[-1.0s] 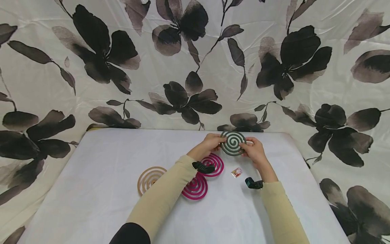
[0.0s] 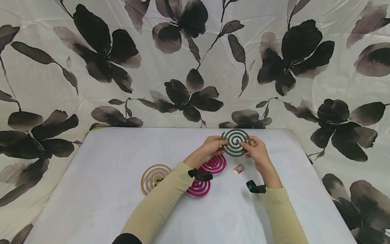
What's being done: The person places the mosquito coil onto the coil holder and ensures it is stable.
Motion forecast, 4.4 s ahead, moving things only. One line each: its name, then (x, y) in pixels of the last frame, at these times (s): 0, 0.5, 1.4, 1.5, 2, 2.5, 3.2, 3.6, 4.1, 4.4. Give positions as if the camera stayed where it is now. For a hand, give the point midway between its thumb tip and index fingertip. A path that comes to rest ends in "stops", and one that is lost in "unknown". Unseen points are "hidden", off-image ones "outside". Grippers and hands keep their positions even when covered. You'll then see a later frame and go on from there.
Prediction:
green spiral mosquito coil: (236, 142) (237, 148) (239, 160) (239, 161) (241, 163) (239, 165) (246, 171) (247, 175) (246, 180) (244, 181)
left hand: (222, 141) (224, 150) (229, 153) (230, 154) (231, 156) (232, 156) (236, 162) (236, 166) (235, 169) (232, 171)
right hand: (236, 140) (236, 146) (237, 157) (238, 157) (238, 160) (236, 162) (243, 165) (245, 169) (244, 173) (241, 173)

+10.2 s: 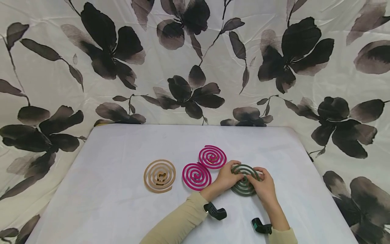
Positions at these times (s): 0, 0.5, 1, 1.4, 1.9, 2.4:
left hand: (236, 168) (235, 169) (221, 174) (186, 177) (131, 171) (81, 164)
right hand: (244, 170) (246, 171) (249, 172) (255, 167) (264, 156) (271, 147)

